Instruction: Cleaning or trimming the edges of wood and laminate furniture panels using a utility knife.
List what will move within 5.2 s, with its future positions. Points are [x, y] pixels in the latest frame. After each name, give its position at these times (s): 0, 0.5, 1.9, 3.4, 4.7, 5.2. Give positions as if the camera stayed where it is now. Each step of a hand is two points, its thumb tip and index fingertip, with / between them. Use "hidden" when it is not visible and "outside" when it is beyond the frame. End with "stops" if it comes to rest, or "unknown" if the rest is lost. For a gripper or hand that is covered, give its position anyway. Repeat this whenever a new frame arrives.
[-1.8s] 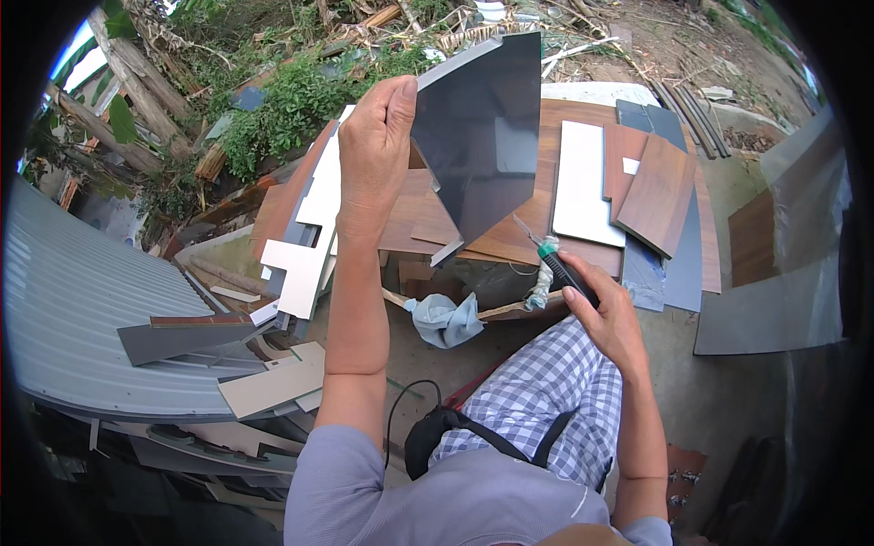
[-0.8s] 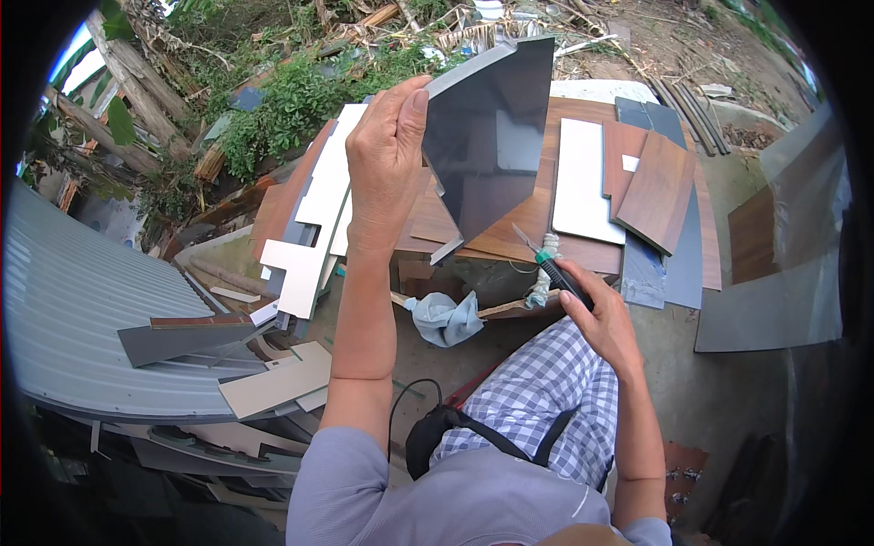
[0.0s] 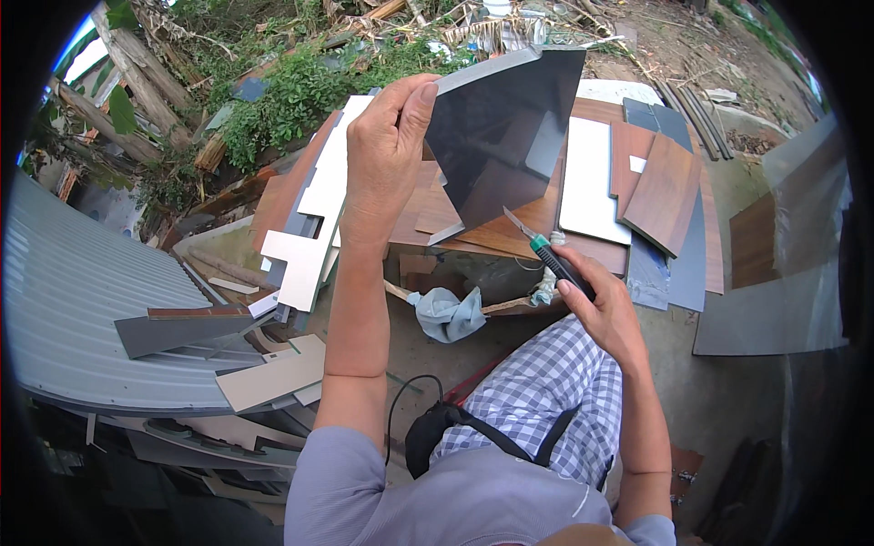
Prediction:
green and black utility knife: [548, 255] [505, 224] [501, 202] [515, 239] [490, 248] [490, 248]
dark gray glossy notched panel: [501, 139] [500, 136] [519, 138] [526, 150] stops
left hand: [429, 86]/[431, 81] [441, 87]/[426, 83] [471, 88]/[453, 91] [488, 103]/[472, 97] [476, 106]/[463, 105] [484, 99]/[470, 98]
right hand: [561, 283]/[562, 245] [527, 260]/[517, 211] [522, 249]/[515, 196] [538, 252]/[522, 237] [499, 266]/[501, 240] [499, 267]/[501, 242]

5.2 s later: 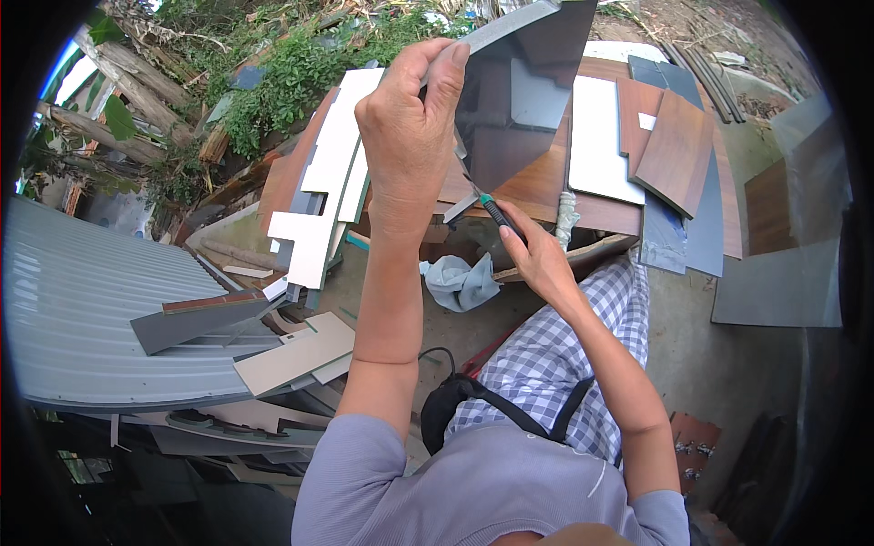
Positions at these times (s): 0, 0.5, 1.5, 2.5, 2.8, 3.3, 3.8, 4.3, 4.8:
green and black utility knife: [494, 212] [494, 211] [490, 214] [503, 223] [500, 238] [528, 248] [634, 216] [654, 256] [652, 217]
dark gray glossy notched panel: [516, 98] [522, 98] [522, 102] [524, 103] [526, 103] [529, 104] [573, 127] [585, 206] [557, 184]
left hand: [464, 50]/[452, 52] [469, 56]/[455, 55] [480, 58]/[464, 56] [489, 68]/[473, 64] [490, 70]/[472, 64] [497, 79]/[478, 66] [542, 155]/[517, 122] [595, 294]/[577, 245] [580, 282]/[568, 249]
right hand: [505, 230]/[506, 204] [503, 231]/[504, 205] [505, 231]/[504, 207] [511, 234]/[510, 217] [507, 234]/[501, 224] [544, 244]/[530, 250] [646, 231]/[619, 200] [691, 227]/[657, 213] [645, 204]/[633, 204]

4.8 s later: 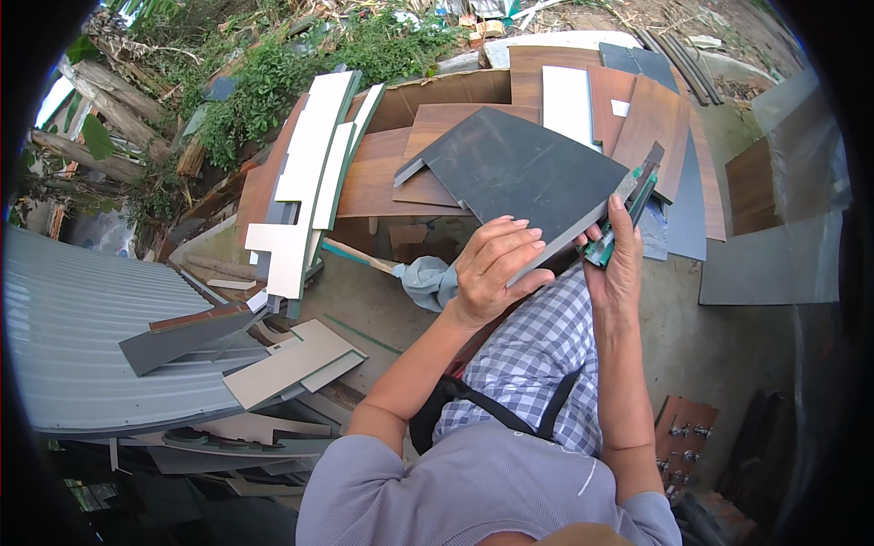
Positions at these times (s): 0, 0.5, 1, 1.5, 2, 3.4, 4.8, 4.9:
green and black utility knife: [628, 207] [590, 201] [579, 227] [590, 189] [562, 195] [519, 231] [595, 284] [606, 283]
dark gray glossy notched panel: [526, 180] [487, 158] [478, 170] [476, 172] [476, 172] [488, 146] [499, 140] [499, 140]
left hand: [556, 279]/[541, 246] [536, 244]/[534, 233] [465, 204]/[453, 193] [453, 207]/[438, 204] [461, 210]/[437, 204] [449, 163]/[430, 144] [323, 223]/[335, 222] [312, 223]/[319, 224]
right hand: [619, 194]/[608, 195] [583, 199]/[579, 201] [574, 225]/[572, 232] [580, 206]/[591, 186] [565, 215]/[571, 189] [513, 256]/[519, 234] [584, 290]/[583, 273] [593, 291]/[593, 274]

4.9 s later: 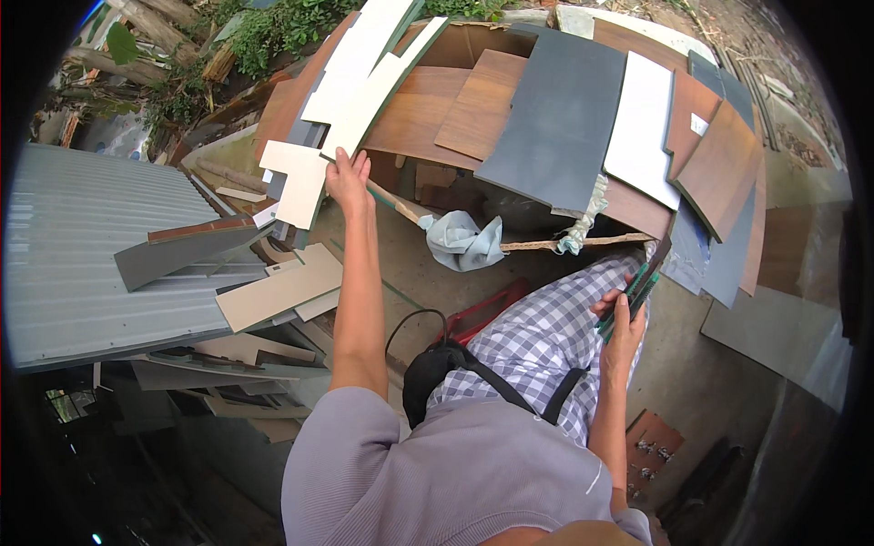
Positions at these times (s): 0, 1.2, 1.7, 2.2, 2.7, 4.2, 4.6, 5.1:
green and black utility knife: [636, 289] [635, 280] [624, 242] [627, 233] [632, 236] [667, 292] [669, 293] [730, 314]
white notched board with green edges: [376, 93] [614, 211] [604, 215] [590, 203] [605, 188] [677, 231] [683, 233] [671, 208]
left hand: [337, 150]/[345, 152] [595, 226]/[579, 183] [581, 240]/[571, 196] [558, 213]/[541, 177] [600, 191]/[591, 128] [688, 260]/[684, 205] [689, 255]/[689, 213] [694, 242]/[671, 190]
right hand: [623, 294]/[625, 276] [627, 318]/[650, 269] [627, 272]/[633, 241] [629, 251]/[635, 233] [629, 259]/[633, 239] [641, 325]/[687, 292] [645, 323]/[690, 293] [708, 331]/[738, 311]

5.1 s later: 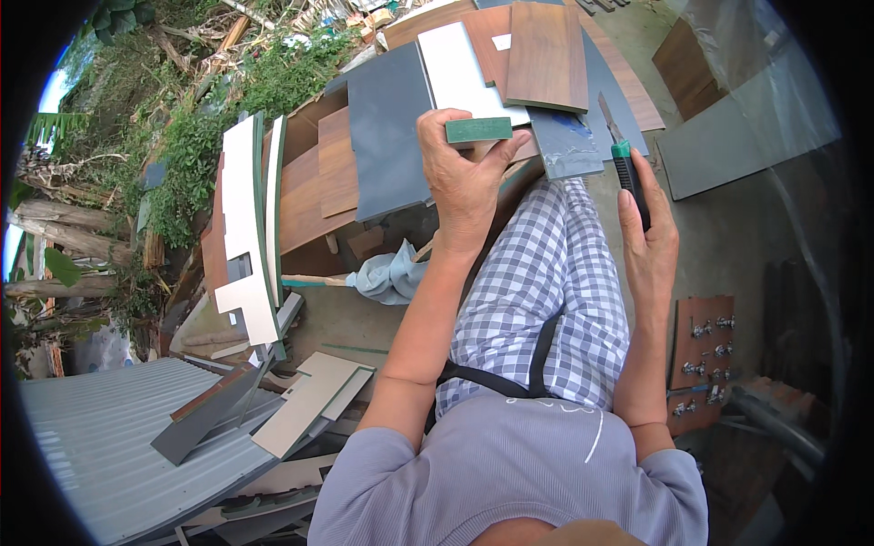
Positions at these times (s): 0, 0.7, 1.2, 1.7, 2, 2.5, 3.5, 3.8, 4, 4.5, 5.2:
green and black utility knife: [624, 164] [458, 207] [490, 184] [511, 174] [517, 192] [485, 233] [569, 222] [568, 222] [574, 225] [552, 232] [529, 244]
white notched board with green edges: [479, 131] [431, 161] [422, 165] [412, 167] [401, 174] [367, 148] [463, 98] [444, 88] [455, 82] stops
left hand: [524, 138]/[463, 119] [409, 182]/[400, 161] [388, 189]/[388, 164] [378, 165]/[362, 164] [310, 192]/[315, 173] [270, 211]/[282, 186] [494, 142]/[455, 116] [484, 136]/[465, 104] [474, 132]/[458, 104] [298, 278]/[286, 282] [276, 295]/[284, 295]
right hand: [615, 196]/[631, 154] [474, 244]/[468, 192] [497, 207]/[498, 178] [513, 189]/[517, 173] [527, 183]/[514, 169] [492, 223]/[484, 211] [582, 220]/[566, 204] [580, 220]/[564, 206] [584, 222]/[568, 211] [562, 224]/[545, 229] [538, 239]/[525, 239]

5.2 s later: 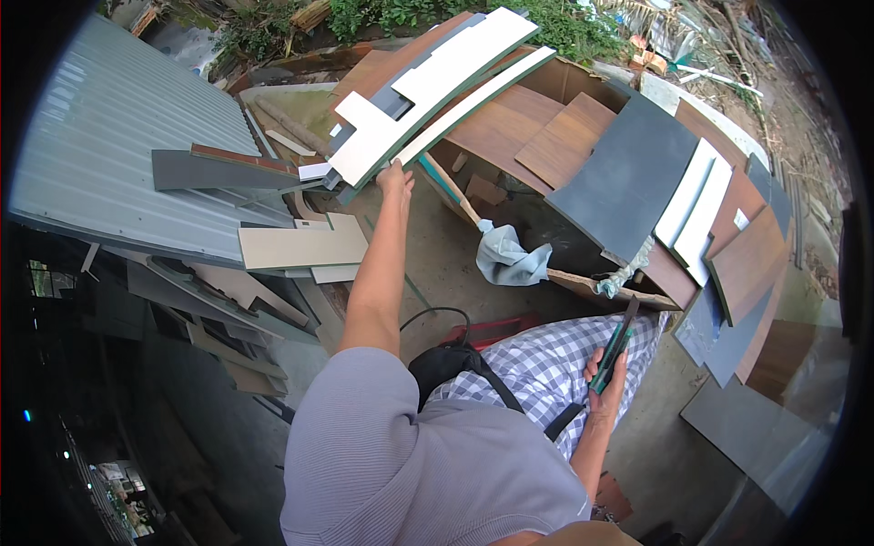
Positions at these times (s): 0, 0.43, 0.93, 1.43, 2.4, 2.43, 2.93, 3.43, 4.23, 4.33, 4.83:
green and black utility knife: [615, 347] [610, 346] [618, 348] [665, 318] [627, 269] [628, 268] [654, 276] [648, 305] [607, 283] [590, 276] [646, 303]
long narrow white strip with green edges: [470, 101] [484, 99] [517, 85] [579, 154] [512, 179] [511, 178] [508, 159] [518, 152] [557, 198] stops
left hand: [396, 155]/[399, 162] [425, 145]/[428, 144] [396, 67]/[391, 55] [560, 187]/[530, 108] [316, 177]/[348, 108] [298, 172]/[335, 105] [297, 109]/[324, 64] [360, 57]/[382, 29] [442, 170]/[511, 102] [464, 175]/[540, 108] [430, 183]/[504, 110]
right hand: [625, 352]/[614, 340] [621, 353]/[610, 341] [628, 356]/[620, 332] [659, 344]/[670, 312] [624, 302]/[644, 264] [622, 304]/[641, 266] [651, 292]/[657, 279] [645, 322]/[652, 307] [594, 355]/[649, 282] [574, 346]/[635, 270] [629, 342]/[663, 300]

